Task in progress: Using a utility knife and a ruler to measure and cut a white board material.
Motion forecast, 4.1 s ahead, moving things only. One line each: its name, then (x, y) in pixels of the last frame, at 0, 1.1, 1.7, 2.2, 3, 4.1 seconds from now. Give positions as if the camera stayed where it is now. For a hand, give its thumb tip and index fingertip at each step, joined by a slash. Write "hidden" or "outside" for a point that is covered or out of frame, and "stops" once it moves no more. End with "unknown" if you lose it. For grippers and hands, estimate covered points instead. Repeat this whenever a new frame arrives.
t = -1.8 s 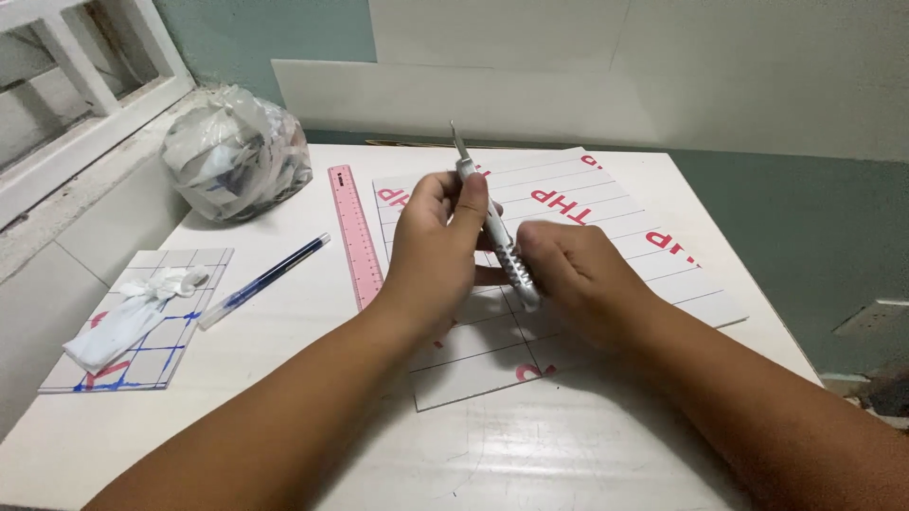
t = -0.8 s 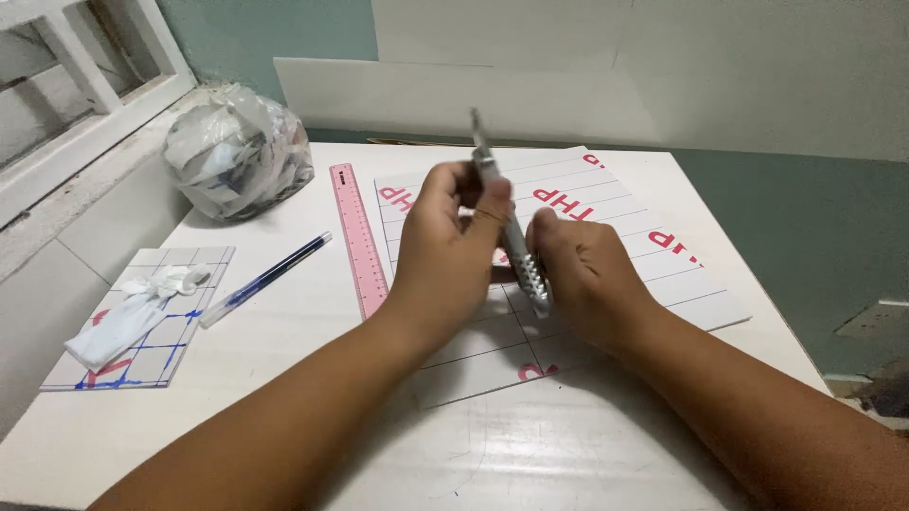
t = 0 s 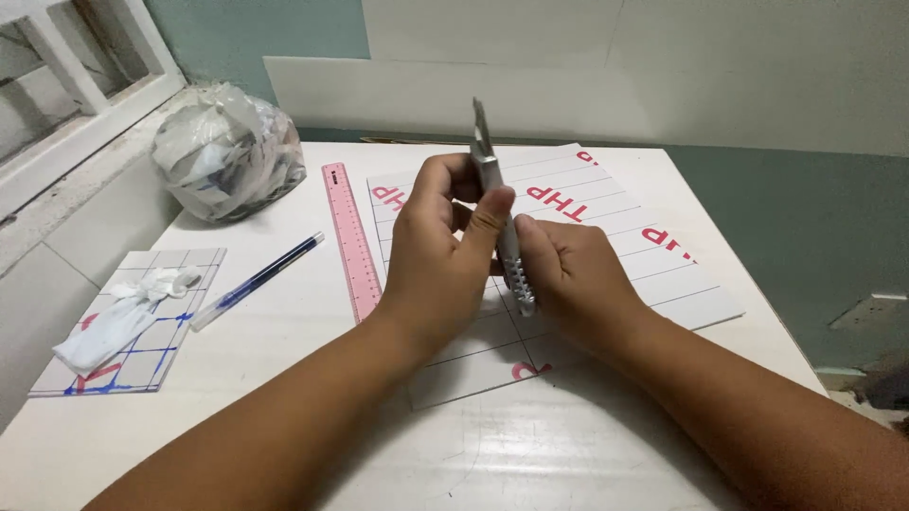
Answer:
grey and black utility knife: (503, 227) (361, 202) (334, 261) (305, 235) stops
large white board with red THP print: (561, 274) (561, 274) (526, 264) (528, 266) (567, 194) (447, 112)
left hand: (504, 182)/(492, 179) (389, 169)/(352, 173) (343, 217)/(318, 216) (434, 244)/(402, 238) (462, 160)/(452, 144) (444, 156)/(423, 104)
right hand: (515, 219)/(505, 275) (585, 190)/(609, 195) (620, 203)/(654, 193) (625, 194)/(659, 194) (650, 156)/(631, 168) (542, 215)/(508, 200)

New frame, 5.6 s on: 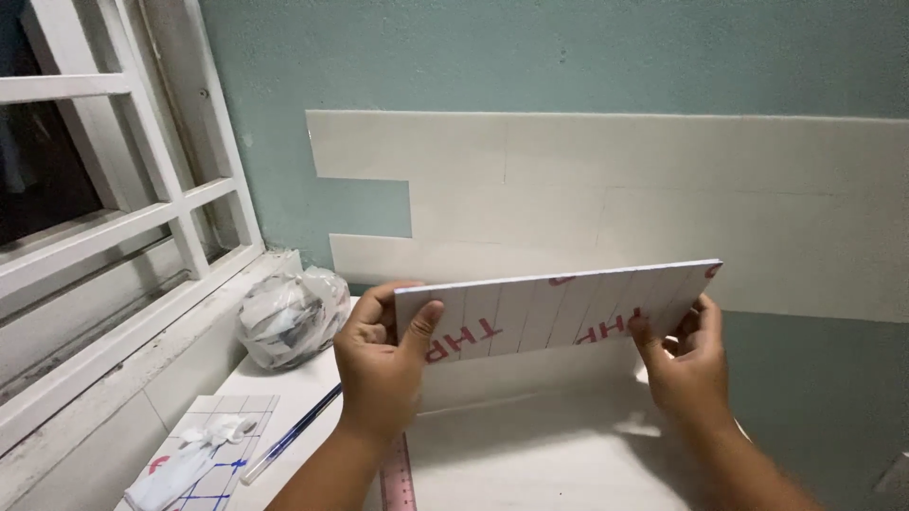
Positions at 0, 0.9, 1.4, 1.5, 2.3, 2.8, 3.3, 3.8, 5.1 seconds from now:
large white board with red THP print: (547, 324) (521, 328) (526, 332) (539, 336) (510, 296) (520, 235) (462, 243) (530, 276) (544, 310)
left hand: (437, 307)/(423, 291) (406, 299)/(394, 282) (391, 304)/(391, 281) (404, 308)/(405, 281) (359, 303)/(369, 258) (468, 333)/(458, 322) (411, 301)/(415, 298) (442, 324)/(455, 307) (431, 315)/(455, 305)
right hand: (637, 318)/(674, 289) (649, 315)/(666, 299) (673, 310)/(667, 303) (686, 313)/(678, 306) (658, 316)/(657, 322) (625, 329)/(640, 315) (591, 346)/(603, 318) (587, 345)/(584, 321) (604, 356)/(587, 344)

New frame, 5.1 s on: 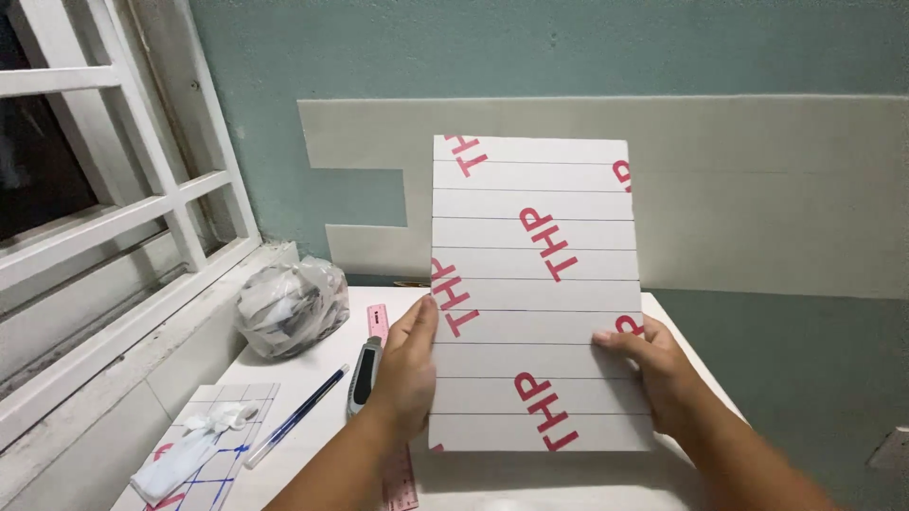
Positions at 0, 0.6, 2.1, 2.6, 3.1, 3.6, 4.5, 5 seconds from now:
large white board with red THP print: (537, 291) (530, 330) (520, 349) (558, 290) (560, 282) (520, 263) (536, 277) (519, 275)
left hand: (425, 298)/(450, 288) (423, 299)/(487, 296) (389, 288)/(450, 290) (459, 306)/(518, 328) (517, 394)/(537, 321) (563, 425)/(518, 288) (541, 446)/(519, 298) (530, 444)/(509, 291)
right hand: (596, 335)/(581, 324) (606, 383)/(575, 355) (572, 364)/(566, 359) (621, 308)/(607, 286) (609, 300)/(607, 314) (546, 358)/(534, 304) (527, 412)/(535, 305) (527, 409)/(532, 313)

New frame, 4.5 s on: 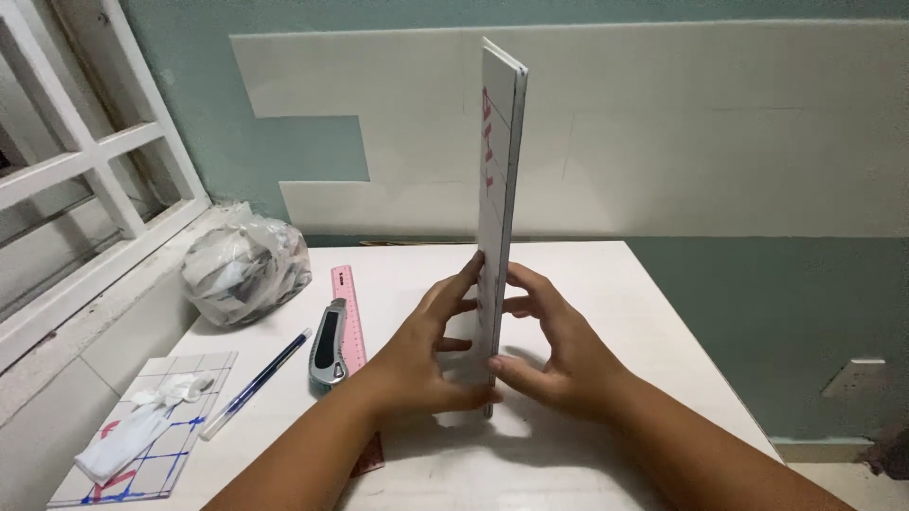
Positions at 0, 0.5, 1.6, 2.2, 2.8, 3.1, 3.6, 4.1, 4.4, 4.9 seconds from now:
large white board with red THP print: (497, 227) (478, 226) (487, 231) (464, 231) (507, 241) (516, 202) (495, 175) (511, 309) (501, 270) (484, 257)
left hand: (503, 401)/(480, 250) (493, 399)/(469, 244) (489, 404)/(463, 239) (500, 365)/(446, 220) (483, 389)/(454, 233) (477, 337)/(369, 198) (412, 257)/(348, 231) (343, 265)/(376, 232) (357, 265)/(358, 216) (350, 239)/(371, 225)
right hand: (489, 367)/(497, 258) (489, 365)/(493, 266) (486, 391)/(483, 256) (485, 387)/(477, 263) (554, 277)/(592, 216) (577, 258)/(622, 217) (591, 239)/(640, 225) (675, 239)/(634, 224) (641, 246)/(638, 203) (617, 236)/(600, 242)

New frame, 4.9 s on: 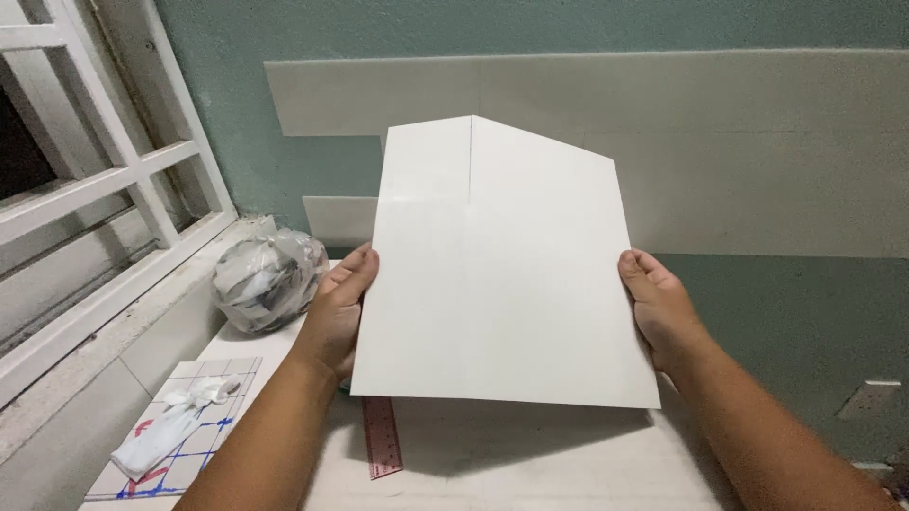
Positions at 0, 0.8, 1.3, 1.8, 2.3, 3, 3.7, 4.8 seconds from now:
large white board with red THP print: (500, 270) (516, 265) (519, 268) (522, 275) (526, 279) (517, 244) (530, 214) (521, 280)
left hand: (376, 251)/(394, 238) (426, 268)/(452, 260) (439, 272)/(468, 265) (449, 280)/(482, 274) (458, 285)/(490, 286) (385, 249)/(402, 246) (455, 303)/(440, 265) (363, 251)/(404, 247)
right hand: (629, 252)/(612, 257) (614, 253)/(592, 258) (603, 256)/(578, 261) (597, 260)/(568, 266) (587, 263)/(557, 271) (651, 237)/(645, 245) (633, 266)/(638, 266) (628, 272)/(619, 240)

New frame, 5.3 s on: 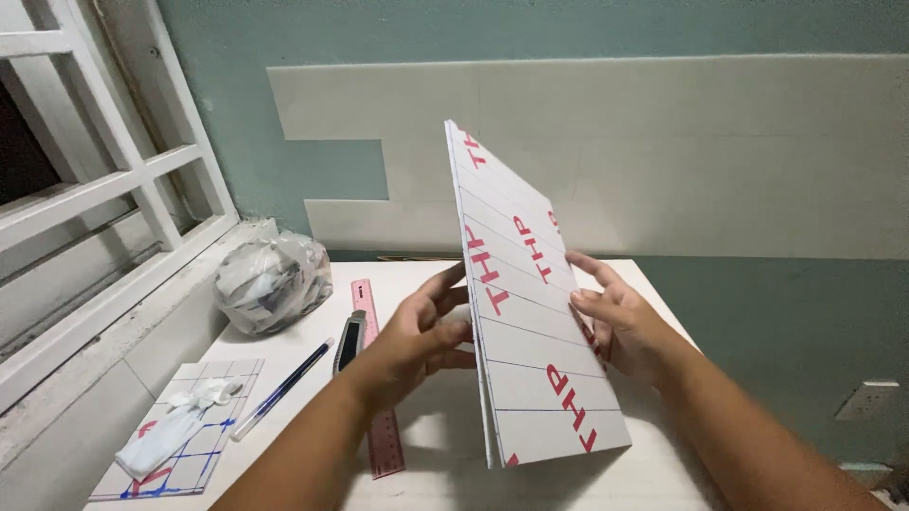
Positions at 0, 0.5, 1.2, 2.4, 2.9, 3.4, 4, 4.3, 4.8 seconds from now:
large white board with red THP print: (525, 305) (518, 319) (524, 288) (529, 330) (547, 265) (553, 298) (531, 335) (531, 283) (585, 190)
left hand: (468, 323)/(476, 265) (501, 352)/(520, 288) (476, 336)/(422, 249) (517, 395)/(511, 261) (497, 357)/(419, 229) (505, 379)/(444, 235) (433, 266)/(403, 206) (419, 252)/(418, 236) (479, 304)/(479, 274)
right hand: (580, 300)/(577, 262) (546, 301)/(537, 275) (596, 277)/(604, 253) (551, 290)/(533, 276) (616, 258)/(634, 233) (602, 264)/(605, 235) (560, 286)/(540, 296) (608, 240)/(578, 266) (596, 269)/(594, 301)

